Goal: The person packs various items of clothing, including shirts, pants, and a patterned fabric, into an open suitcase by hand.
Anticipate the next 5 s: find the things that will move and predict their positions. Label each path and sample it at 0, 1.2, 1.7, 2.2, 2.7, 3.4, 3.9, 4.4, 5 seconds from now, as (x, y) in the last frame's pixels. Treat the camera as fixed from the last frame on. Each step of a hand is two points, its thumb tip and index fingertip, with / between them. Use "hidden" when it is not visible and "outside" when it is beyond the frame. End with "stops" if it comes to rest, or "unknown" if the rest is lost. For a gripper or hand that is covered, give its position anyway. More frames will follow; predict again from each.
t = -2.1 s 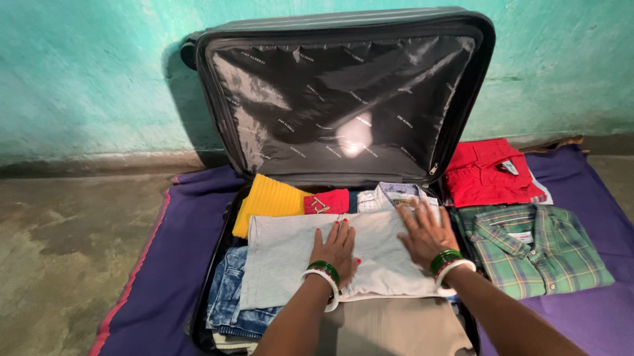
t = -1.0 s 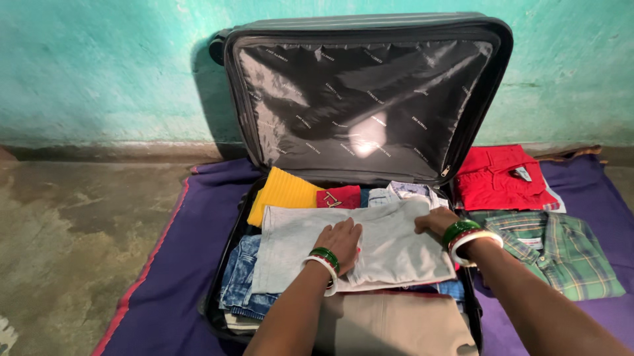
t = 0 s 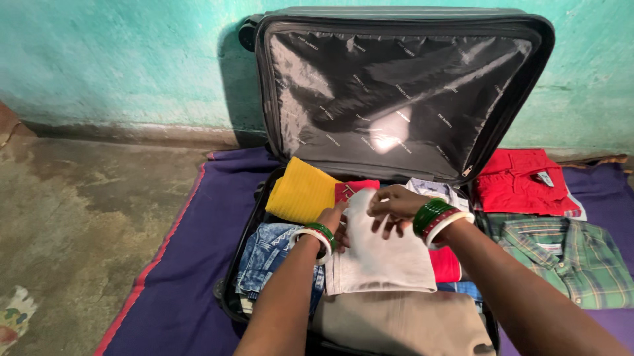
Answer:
light grey garment: (381, 249) (371, 246) (366, 245) (375, 245) (368, 248) (370, 218) (378, 187) (416, 220) (421, 215)
left hand: (345, 204)/(348, 225) (327, 229)/(318, 221) (347, 230)/(350, 205) (344, 231)/(337, 203) (337, 223)/(320, 199) (353, 216)/(356, 208) (345, 188)/(358, 183) (384, 216)/(381, 212) (392, 211)/(381, 204)
right hand: (372, 212)/(376, 214) (405, 219)/(410, 218) (356, 250)/(360, 218) (416, 225)/(424, 223) (389, 225)/(403, 225) (360, 197)/(353, 190) (380, 162)/(370, 154) (445, 209)/(453, 212) (449, 214)/(465, 209)

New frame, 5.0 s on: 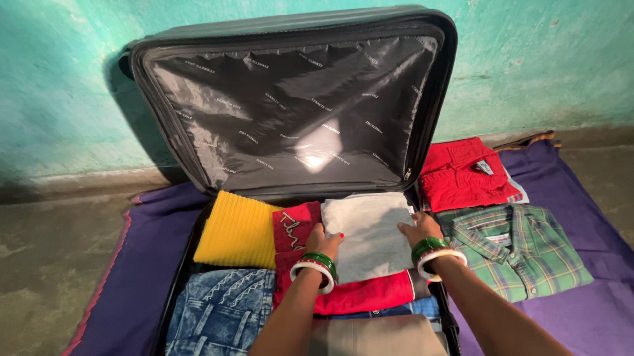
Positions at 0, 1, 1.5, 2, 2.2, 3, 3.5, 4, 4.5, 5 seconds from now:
light grey garment: (369, 235) (369, 243) (368, 237) (370, 244) (371, 243) (375, 237) (393, 251) stops
left hand: (341, 235)/(330, 229) (364, 245)/(358, 211) (362, 239)/(353, 204) (367, 247)/(358, 210) (371, 262)/(358, 218) (370, 267)/(357, 215) (425, 285)/(434, 233) (431, 292)/(436, 243) (443, 296)/(446, 249) (445, 293)/(440, 245)
right hand: (399, 225)/(415, 216) (370, 226)/(384, 199) (372, 224)/(388, 202) (375, 229)/(391, 205) (379, 244)/(395, 215) (378, 241)/(390, 215) (467, 234)/(469, 227) (538, 292)/(535, 287) (535, 276)/(534, 291) (533, 255)/(540, 265)

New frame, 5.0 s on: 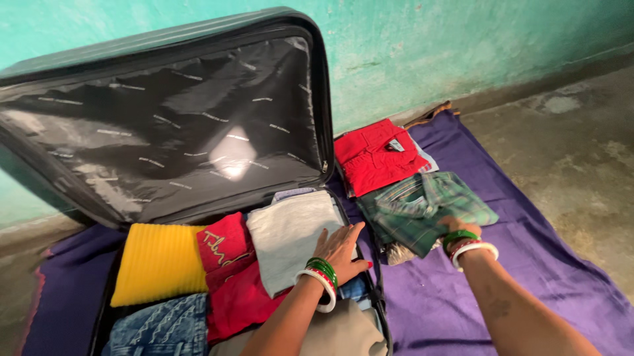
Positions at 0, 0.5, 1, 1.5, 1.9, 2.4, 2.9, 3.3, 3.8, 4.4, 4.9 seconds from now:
green plaid shirt: (426, 210) (426, 169) (277, 153) (272, 276) (282, 277) (286, 267) (275, 276) (274, 276) (269, 274) (266, 279) (265, 281)
left hand: (369, 265)/(359, 222) (322, 247)/(308, 208) (243, 214)/(265, 214) (147, 280)/(185, 280) (201, 291)/(183, 279) (193, 301)/(178, 296) (178, 292)/(166, 287) (205, 279)/(204, 286) (166, 291)/(169, 275) (127, 306)/(128, 280) (139, 301)/(144, 291)
right hand: (444, 212)/(451, 219) (449, 136)/(453, 137) (338, 81)/(333, 79) (359, 234)/(361, 231) (340, 233)/(342, 238) (350, 219)/(354, 203) (255, 252)/(263, 241) (225, 281)/(249, 265) (197, 255)/(193, 247) (176, 253)/(182, 215) (131, 295)/(124, 279)

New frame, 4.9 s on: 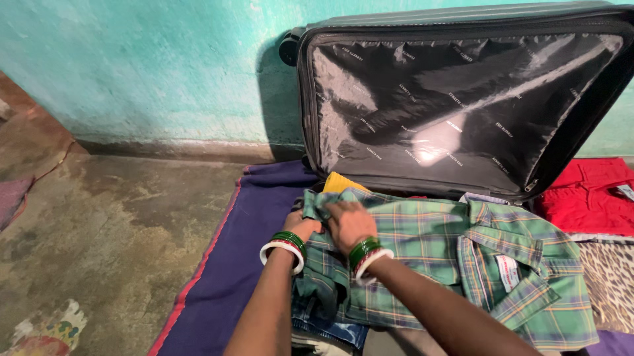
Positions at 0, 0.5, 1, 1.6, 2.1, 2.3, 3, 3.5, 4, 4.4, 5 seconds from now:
green plaid shirt: (436, 265) (433, 265) (435, 266) (451, 270) (452, 269) (458, 268) (452, 264) (459, 265) (466, 270) (464, 271) (478, 272)
left hand: (319, 227)/(321, 221) (321, 211)/(319, 210) (325, 215)/(320, 201) (363, 222)/(354, 201) (386, 218)/(384, 220) (378, 214)/(379, 221) (362, 242)/(348, 240) (382, 237)/(363, 219) (428, 239)/(425, 243) (402, 238)/(400, 228) (449, 261)/(441, 208)
right hand: (330, 219)/(327, 204) (333, 236)/(322, 215) (380, 221)/(376, 205) (371, 216)/(359, 225) (402, 226)/(414, 221) (390, 236)/(399, 204) (389, 246)/(395, 214) (397, 247)/(403, 226) (417, 213)/(412, 226) (429, 226)/(429, 225) (458, 230)/(468, 211)

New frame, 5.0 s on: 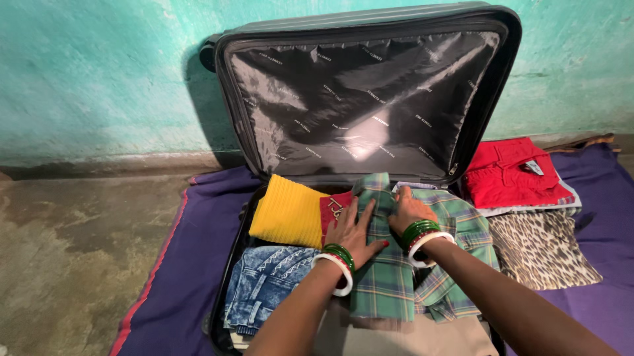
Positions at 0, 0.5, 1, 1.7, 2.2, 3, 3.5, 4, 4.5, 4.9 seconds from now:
green plaid shirt: (414, 254) (415, 255) (421, 257) (421, 255) (436, 255) (456, 252) (459, 257) (464, 236) (448, 247) (444, 251)
left hand: (386, 248)/(374, 199) (386, 237)/(354, 199) (376, 231)/(353, 232) (392, 239)/(361, 228) (419, 229)/(402, 226) (429, 231)/(404, 231) (443, 240)/(420, 240) (430, 241)/(421, 226) (374, 225)/(370, 227) (382, 213)/(374, 218)
right hand: (394, 217)/(402, 198) (381, 223)/(387, 192) (387, 223)/(392, 195) (394, 211)/(396, 225) (407, 216)/(430, 231) (463, 235)/(466, 224) (451, 231)/(451, 231) (454, 224)/(445, 191) (441, 240)/(425, 217) (437, 244)/(424, 217)

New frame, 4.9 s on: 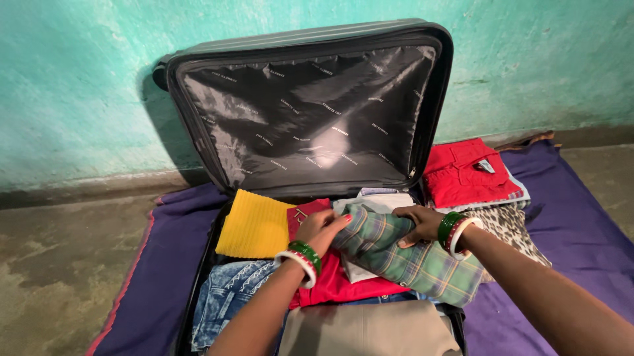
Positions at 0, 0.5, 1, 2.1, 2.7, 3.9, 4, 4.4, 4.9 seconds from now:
green plaid shirt: (406, 253) (405, 253) (404, 250) (400, 255) (367, 268) (284, 335) (284, 333) (271, 337) (275, 332)
left hand: (346, 221)/(339, 226) (341, 198)/(341, 212) (348, 205)/(335, 204) (378, 275)/(374, 212) (341, 277)/(337, 242) (262, 321)/(256, 291) (263, 320)/(254, 293) (250, 280)/(235, 298) (252, 288)/(237, 296)
right hand: (399, 247)/(387, 222) (402, 247)/(389, 225) (398, 244)/(387, 226) (405, 265)/(389, 221) (390, 266)/(375, 239) (293, 340)/(287, 278) (300, 343)/(292, 277) (292, 338)/(287, 288) outside/(253, 344)

